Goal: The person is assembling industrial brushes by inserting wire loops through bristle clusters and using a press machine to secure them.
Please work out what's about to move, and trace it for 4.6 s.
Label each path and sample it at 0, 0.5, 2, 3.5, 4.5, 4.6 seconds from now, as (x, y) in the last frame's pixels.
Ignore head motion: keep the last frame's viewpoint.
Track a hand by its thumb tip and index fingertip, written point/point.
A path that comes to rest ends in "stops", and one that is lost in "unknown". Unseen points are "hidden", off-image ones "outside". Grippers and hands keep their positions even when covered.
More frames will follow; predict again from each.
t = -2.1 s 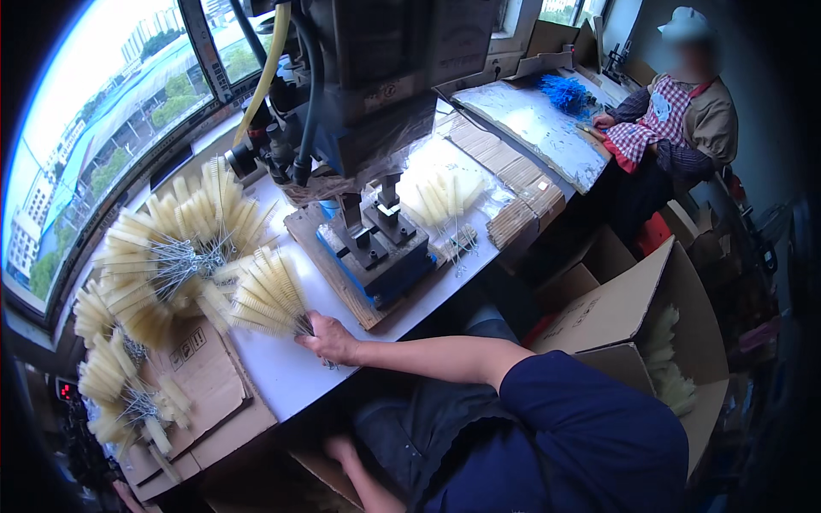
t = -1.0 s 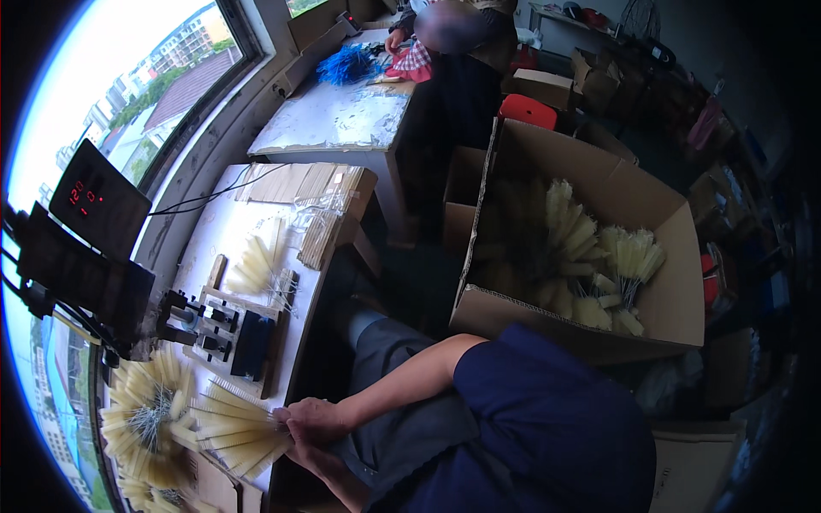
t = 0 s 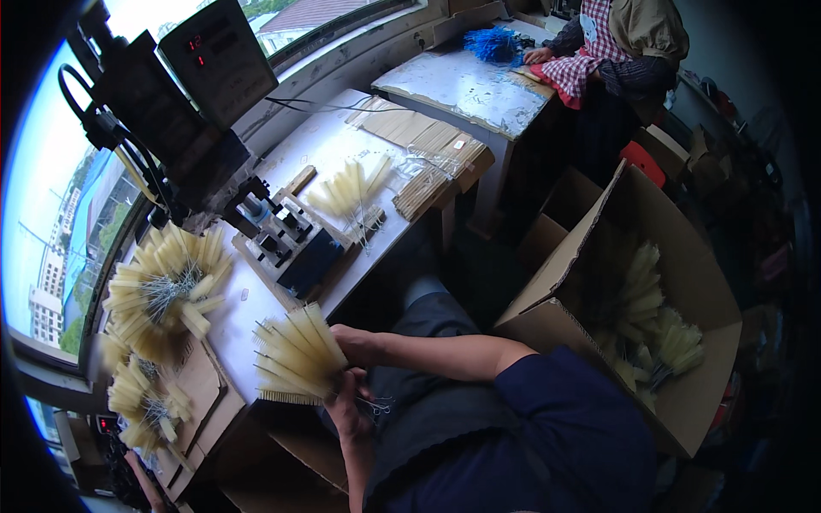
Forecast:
bunch of cream bottle brushes: (308, 362) (312, 354) (233, 342) stops
cream bottle brush with wire loop: hidden (335, 321) (271, 281) (317, 244) (333, 241) (341, 235)
left hand: (348, 375)/(344, 368) (359, 360)/(352, 356) (263, 332)/(264, 331) stops
right hand: (311, 348)/(304, 361) (326, 309)/(319, 323) (258, 240)/(258, 269) (304, 221)/(304, 243) (312, 223)/(315, 243) (325, 214)/(327, 234)

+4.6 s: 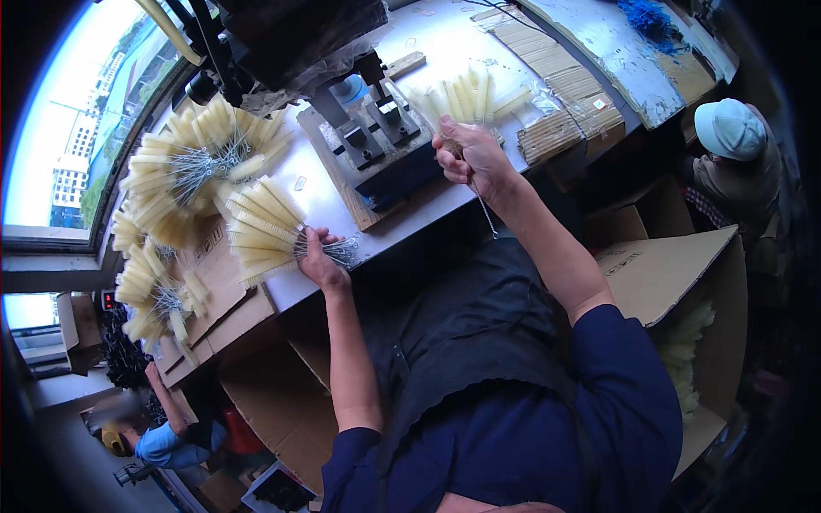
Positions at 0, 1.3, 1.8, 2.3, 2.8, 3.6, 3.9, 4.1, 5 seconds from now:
bunch of cream bottle brushes: (275, 231) (324, 233) (327, 251) (271, 237) (279, 233) (283, 226) (280, 223) (280, 222) (286, 236)
cream bottle brush with wire loop: hidden (365, 206) (426, 149) (390, 162) (357, 138) (420, 146) (417, 142) (418, 146) (474, 89)
left hand: (308, 232)/(316, 230) (383, 240)/(384, 234) (382, 257)/(384, 259) (319, 231)/(320, 231) (319, 228)/(324, 229) (322, 228)/(325, 227) (321, 229)/(325, 228) (320, 228)/(327, 231) (326, 243)/(331, 243)
right hand: (443, 118)/(438, 142) (350, 219)/(362, 199) (429, 134)/(414, 153) (378, 141)/(375, 164) (361, 110)/(346, 151) (409, 119)/(404, 142) (405, 117)/(403, 139) (405, 119)/(404, 142) (467, 75)/(481, 71)

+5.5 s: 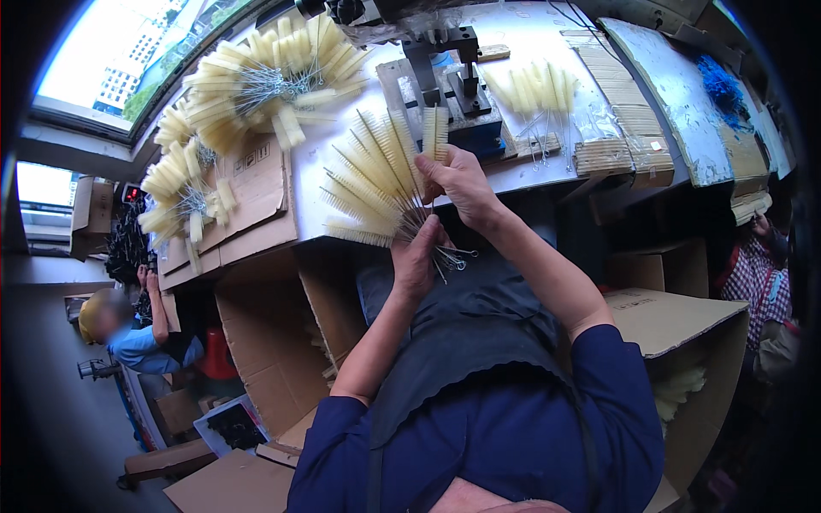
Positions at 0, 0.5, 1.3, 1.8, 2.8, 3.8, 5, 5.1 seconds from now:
bunch of cream bottle brushes: (382, 189) (356, 212) (317, 170) (324, 164) (322, 167) (359, 170) (329, 201) (326, 187)
cream bottle brush with wire loop: (434, 167) (472, 140) (414, 82) (422, 142) (484, 125) (541, 85) hidden hidden
left hand: (434, 219)/(435, 217) (406, 228)/(406, 232) (358, 180)/(362, 181) (363, 178)/(366, 180) (361, 179)/(366, 180) (400, 199)/(403, 196) (377, 203)/(381, 202) (372, 193)/(376, 192)
right hand: (420, 156)/(416, 165) (479, 111)/(459, 126) (449, 82)/(415, 114) (421, 113)/(408, 137) (474, 98)/(472, 118) (525, 73)/(528, 86) (461, 134)/(452, 153) (450, 129)/(442, 150)

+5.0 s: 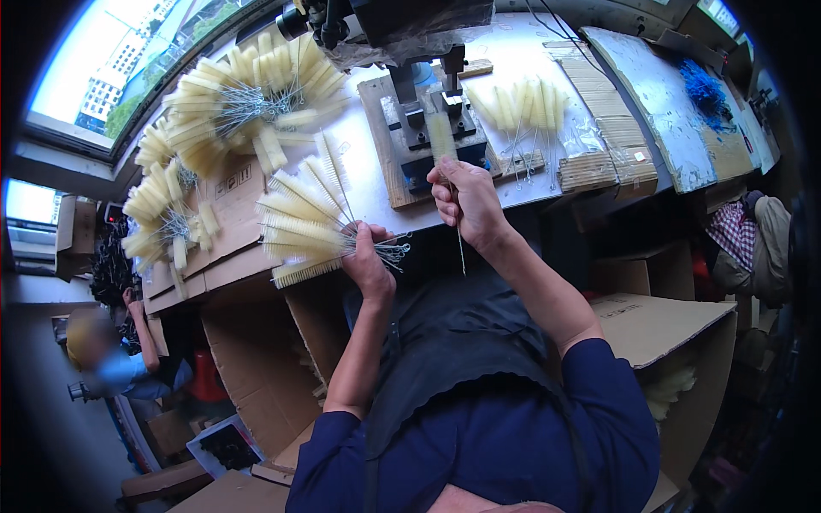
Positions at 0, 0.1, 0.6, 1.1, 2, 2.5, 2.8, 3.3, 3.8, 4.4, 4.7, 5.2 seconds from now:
bunch of cream bottle brushes: (314, 226) (311, 211) (307, 191) (310, 192) (310, 196) (312, 190) (311, 188) (309, 189) (303, 201) (369, 203) (372, 228) (307, 223)
cream bottle brush with wire loop: (448, 171) (439, 167) (400, 113) (333, 155) (372, 164) (470, 150) (466, 147) (467, 148) (463, 145) hidden hidden hidden
cream bottle brush with wire loop: hidden hidden hidden hidden hidden hidden hidden hidden hidden (434, 164) (452, 160) (434, 154)
left hand: (362, 226)/(366, 225) (357, 216)/(361, 214) (349, 201)/(354, 200) (351, 199)/(357, 199) (355, 200)/(362, 200) (352, 199)/(360, 202) (352, 200)/(357, 201) (352, 199)/(357, 201) (335, 205)/(343, 207) (419, 228)/(420, 227) (423, 247)/(429, 249) (353, 224)/(358, 225)
right hand: (448, 156)/(439, 176) (437, 152)/(429, 173) (443, 106)/(406, 140) (385, 130)/(371, 151) (367, 141)/(359, 154) (470, 125)/(456, 140) (465, 120)/(460, 134) (459, 121)/(459, 139) (458, 116)/(455, 133) (428, 167)/(429, 164) (450, 142)/(436, 154) (426, 122)/(414, 140)

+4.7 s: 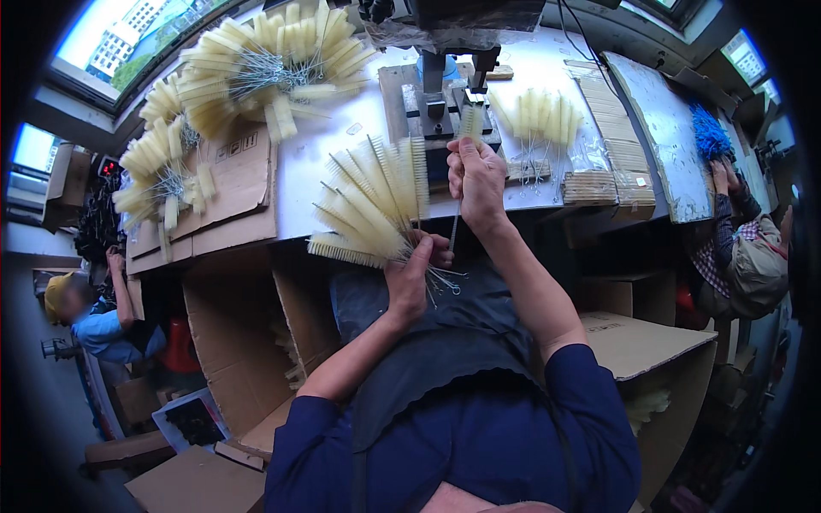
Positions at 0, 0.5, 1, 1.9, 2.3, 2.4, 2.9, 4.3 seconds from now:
bunch of cream bottle brushes: (377, 212) (310, 198) (303, 171) (308, 163) (305, 164) (303, 166) (313, 177) (317, 248)
cream bottle brush with wire loop: (466, 156) (448, 148) (438, 126) (485, 147) (487, 145) (487, 144) (489, 142) hidden
left hand: (425, 237)/(431, 240) (357, 205)/(361, 207) (341, 177)/(347, 178) (348, 177)/(353, 178) (344, 177)/(348, 174) (342, 177)/(346, 173) (355, 190)/(356, 188) (367, 230)/(377, 225)
right hand: (467, 138)/(451, 148) (446, 116)/(431, 131) (461, 90)/(419, 120) (483, 121)/(476, 137) (483, 118)/(478, 135) (481, 118)/(477, 134) (484, 120)/(478, 135) (467, 136)/(443, 140)

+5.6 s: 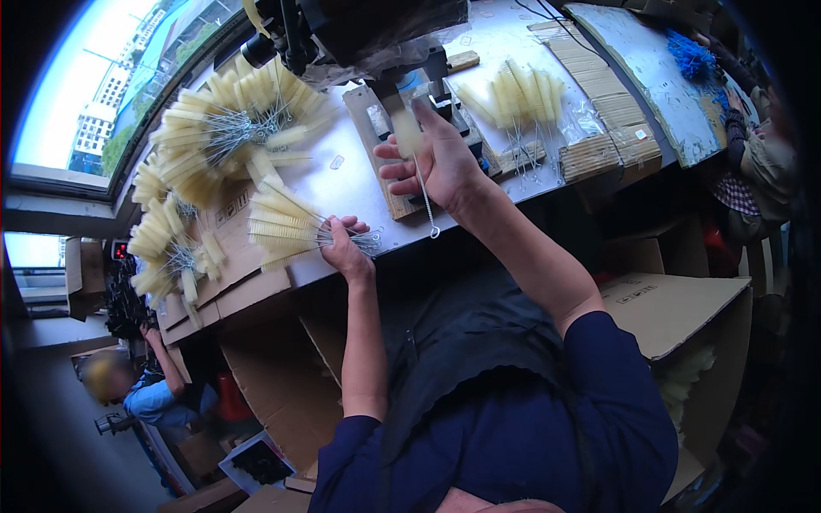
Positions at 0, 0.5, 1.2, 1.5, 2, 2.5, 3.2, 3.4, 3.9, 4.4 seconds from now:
bunch of cream bottle brushes: (291, 226) (289, 221) (293, 220) (293, 220) (286, 221) (290, 213) (300, 229) (317, 228) (323, 241) (286, 224)
cream bottle brush with wire loop: (414, 154) (420, 158) (466, 154) (465, 152) (451, 151) (457, 150) (537, 101) hidden hidden hidden
cream bottle brush with wire loop: hidden hidden hidden hidden hidden hidden hidden (357, 197) (521, 145) (463, 181)
left hand: (331, 222)/(336, 218) (333, 221)/(337, 218) (333, 220)/(339, 219) (334, 221)/(339, 220) (325, 221)/(336, 222) (325, 215)/(332, 216) (339, 230)/(345, 230) (368, 234)/(374, 235) (376, 240)/(384, 236) (325, 218)/(341, 222)
right hand: (419, 104)/(392, 136) (408, 137)/(413, 158) (459, 132)/(461, 155) (459, 130)/(462, 150) (440, 129)/(445, 150) (445, 126)/(451, 147) (531, 90)/(551, 81) (425, 168)/(439, 159) (531, 116)/(504, 122) (456, 148)/(443, 172)

